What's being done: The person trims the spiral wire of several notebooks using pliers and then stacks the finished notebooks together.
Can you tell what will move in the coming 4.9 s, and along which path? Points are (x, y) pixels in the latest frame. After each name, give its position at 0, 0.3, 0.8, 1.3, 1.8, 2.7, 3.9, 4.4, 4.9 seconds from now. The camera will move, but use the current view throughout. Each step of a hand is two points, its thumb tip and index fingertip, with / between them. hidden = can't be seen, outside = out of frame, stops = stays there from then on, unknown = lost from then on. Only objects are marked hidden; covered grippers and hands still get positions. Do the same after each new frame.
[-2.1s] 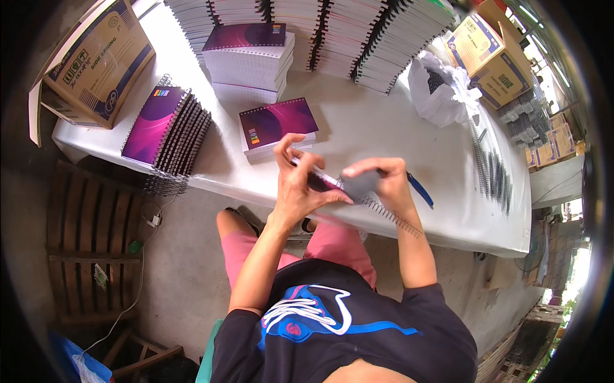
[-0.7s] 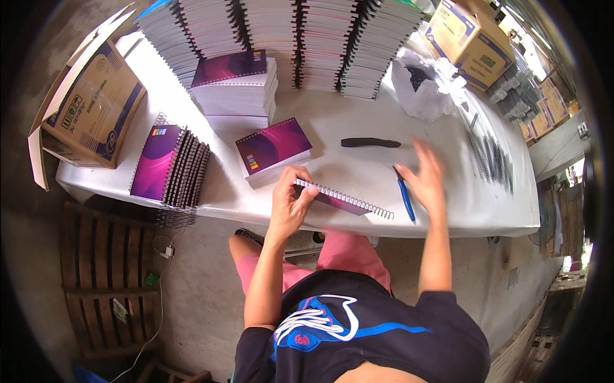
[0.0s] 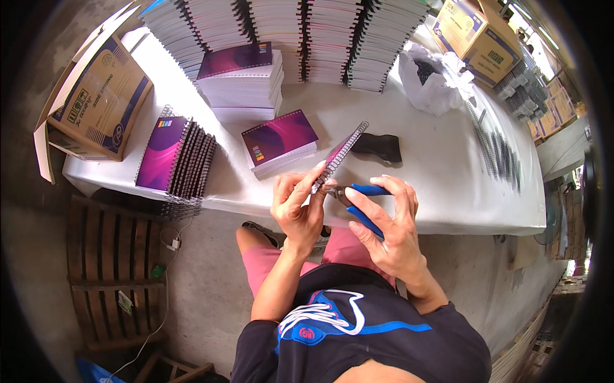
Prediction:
purple notebook: (336, 161) (325, 157) (296, 164) (152, 148) (166, 155) (158, 155) stops
purple notebook: (279, 138) (279, 138) (279, 138) (279, 138) (279, 138) (277, 134) (281, 129) (292, 187) (289, 190)
blue-handled pliers: (359, 202) (352, 217) (412, 181) stops
black spiral wire coil: (341, 157) (337, 155) (288, 150) (124, 148) (147, 144) hidden hidden hidden hidden
black spiral wire coil: hidden hidden hidden hidden hidden hidden (319, 132) (375, 183) (360, 175)
left hand: (325, 182)/(320, 164) (327, 188)/(322, 167) (272, 177)/(237, 167) (132, 179)/(111, 178) (137, 167)/(137, 162) (280, 142)/(270, 127) (289, 143)/(276, 108) (320, 196)/(305, 174) (333, 188)/(299, 179)
right hand: (352, 226)/(348, 194) (349, 234)/(341, 201) (401, 192)/(411, 171) (167, 124)/(167, 94) (171, 137)/(176, 112) (484, 149)/(487, 144) (295, 129)/(312, 94) (365, 180)/(351, 157) (346, 182)/(338, 169)

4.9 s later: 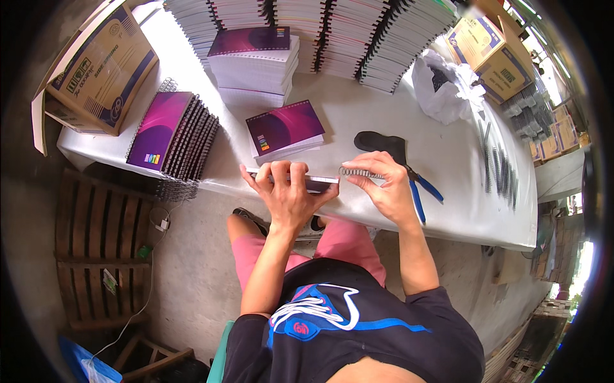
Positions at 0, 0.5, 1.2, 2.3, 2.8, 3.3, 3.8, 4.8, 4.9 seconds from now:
purple notebook: (293, 181) (298, 179) (302, 193) (317, 188) (319, 186) (313, 184) (327, 188) (328, 169) (328, 164)
black rubber pad: (381, 146) (381, 146) (381, 146) (367, 177) (382, 190) (343, 189) (319, 169) (361, 150) (361, 150)
blue-handled pliers: (420, 189) (420, 189) (420, 189) (420, 189) (420, 189) (420, 189) (420, 189) (370, 200) (355, 201)
black spiral wire coil: (366, 174) (370, 173) (369, 195) (379, 197) (370, 196) (356, 202) (348, 193) (333, 163) (335, 158)
left hand: (336, 183)/(303, 171) (337, 179)/(316, 165) (338, 196)/(309, 178) (344, 192)/(311, 185) (340, 195)/(314, 180) (338, 195)/(312, 169) (341, 199)/(294, 159) (324, 177)/(306, 175) (324, 180)/(308, 175)
right hand: (351, 179)/(345, 165) (352, 182)/(349, 167) (353, 195)/(347, 171) (369, 178)/(355, 175) (366, 176)/(351, 176) (354, 172)/(342, 164) (331, 168)/(318, 159) (364, 218)/(366, 189) (350, 224)/(346, 195)

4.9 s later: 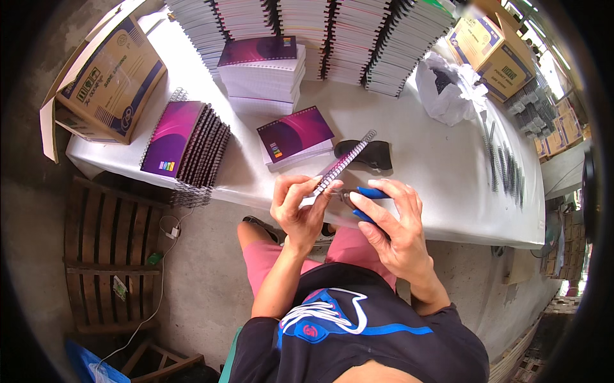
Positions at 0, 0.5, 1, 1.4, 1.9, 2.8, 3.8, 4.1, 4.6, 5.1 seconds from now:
purple notebook: (338, 169) (331, 158) (287, 171) (125, 141) (164, 139) hidden (166, 136) stops
purple notebook: (295, 134) (295, 134) (295, 134) (295, 134) (295, 134) (295, 134) (295, 134) (303, 127) (309, 127) (294, 120)
blue-handled pliers: (365, 204) (353, 232) (432, 185) stops
black spiral wire coil: (344, 163) (343, 156) (279, 153) (113, 130) hidden hidden hidden hidden hidden hidden
black spiral wire coil: hidden hidden hidden hidden hidden hidden hidden hidden (489, 150) (470, 125)
left hand: (335, 184)/(319, 180) (333, 189)/(323, 186) (249, 199)/(216, 187) (125, 192)/(84, 194) (131, 183)/(131, 162) (177, 143)/(175, 116) (319, 162)/(312, 112) (293, 145)/(284, 132) (281, 137)/(297, 117) (286, 145)/(299, 113)
right hand: (361, 226)/(356, 198) (364, 229)/(353, 204) (385, 163)/(394, 132) (170, 92)/(174, 52) (102, 120)/(99, 105) (176, 91)/(180, 88) (443, 133)/(446, 119) (483, 154)/(498, 152) (490, 145)/(493, 138) (468, 123)/(460, 105)

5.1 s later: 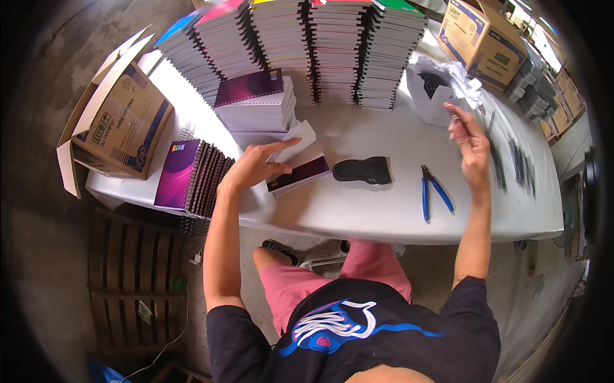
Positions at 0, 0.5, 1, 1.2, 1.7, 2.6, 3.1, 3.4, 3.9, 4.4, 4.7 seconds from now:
purple notebook: (288, 148) (300, 156) (315, 202) (322, 198) (310, 208) (307, 206) (312, 212) (313, 210) (313, 211) (316, 210) (321, 214)
black rubber pad: (363, 170) (363, 170) (363, 170) (363, 170) (363, 170) (363, 170) (363, 170) (360, 170) (375, 193) (378, 203) (345, 184)
black spiral wire coil: (458, 124) (330, 170) (351, 203) (374, 203) (381, 193) (372, 194) (377, 206) (383, 213) (384, 224) (382, 216) (374, 209)
left hand: (287, 172)/(295, 140) (293, 188)/(293, 165) (319, 214)/(320, 187) (347, 206)/(316, 193) (346, 207)/(322, 202) (347, 206)/(325, 204) (347, 212)/(325, 201) (349, 216)/(325, 205) (352, 221)/(324, 214) (352, 216)/(322, 203) (349, 214)/(313, 199)
right hand: (455, 123)/(445, 106) (304, 144)/(308, 127) (338, 208)/(333, 183) (353, 196)/(350, 164) (372, 197)/(364, 183) (360, 205)/(353, 196) (366, 210)/(358, 194) (381, 176)/(361, 165) (373, 198)/(355, 198) (359, 194)/(349, 193) (357, 188)/(346, 185)

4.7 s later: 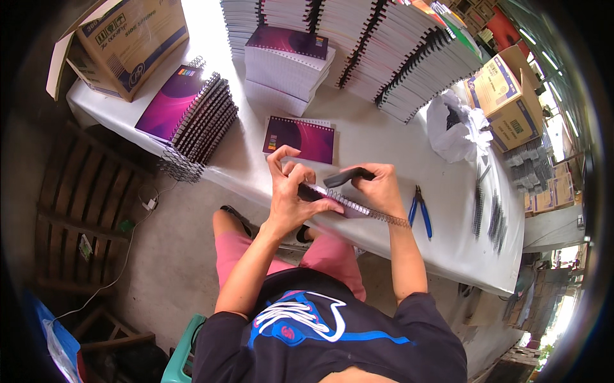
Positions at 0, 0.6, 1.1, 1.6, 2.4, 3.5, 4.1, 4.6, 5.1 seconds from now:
purple notebook: (324, 198) (326, 205) (329, 201) (331, 184) (318, 165) (172, 91) (184, 107) (178, 102) (178, 102)
black rubber pad: (347, 176) (326, 193) (388, 148) stops
blue-handled pliers: (419, 209) (419, 209) (419, 209) (411, 202) (345, 227) (413, 213) stops
black spiral wire coil: (366, 211) (351, 216) (339, 199) (342, 176) (336, 161) (144, 78) (168, 89) stops
left hand: (340, 208)/(310, 179) (336, 215)/(298, 168) (319, 189)/(298, 169) (322, 186)/(264, 150) (310, 189)/(265, 174) (127, 127)/(122, 120) (128, 116)/(159, 101) (151, 176)/(142, 150) (295, 157)/(296, 132)
right hand: (355, 184)/(345, 178) (342, 183)/(330, 173) (393, 175)/(408, 157) (402, 213)/(412, 192) (333, 237)/(326, 210) (189, 62)/(202, 42) (220, 63)/(214, 71) (286, 118)/(287, 104) (322, 135)/(329, 132)

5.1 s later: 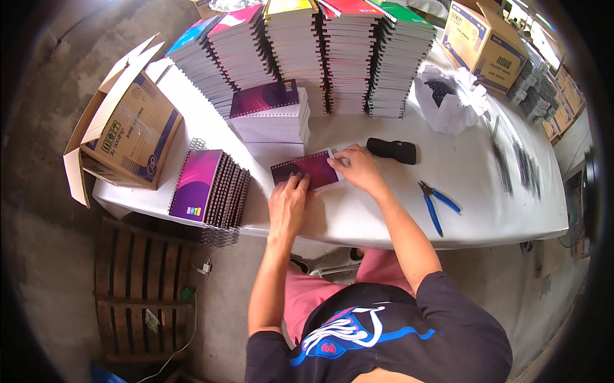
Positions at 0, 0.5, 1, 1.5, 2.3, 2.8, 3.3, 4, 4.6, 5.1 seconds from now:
purple notebook: (305, 171) (309, 167) (301, 166) (291, 157) (336, 212) (332, 216) stops
black spiral wire coil: hidden hidden (486, 137) (485, 133) (400, 199) (371, 226) (408, 210) (396, 210) (393, 214) (398, 222)
left hand: (314, 193)/(306, 171) (300, 180)/(308, 170) (290, 183)/(303, 174) (276, 178)/(290, 165) (338, 232)/(344, 212) (353, 222)/(330, 199) (371, 220)/(347, 206) (370, 217)/(352, 213) (366, 220)/(349, 208) (366, 223)/(337, 215)
right hand: (330, 164)/(336, 158) (487, 145)/(501, 138) (490, 149)/(493, 151) (492, 142)/(489, 133) (371, 207)/(367, 183) (365, 221)/(352, 187) (389, 214)/(379, 184) (388, 212)/(376, 209) (384, 215)/(375, 209) (399, 160)/(384, 136)

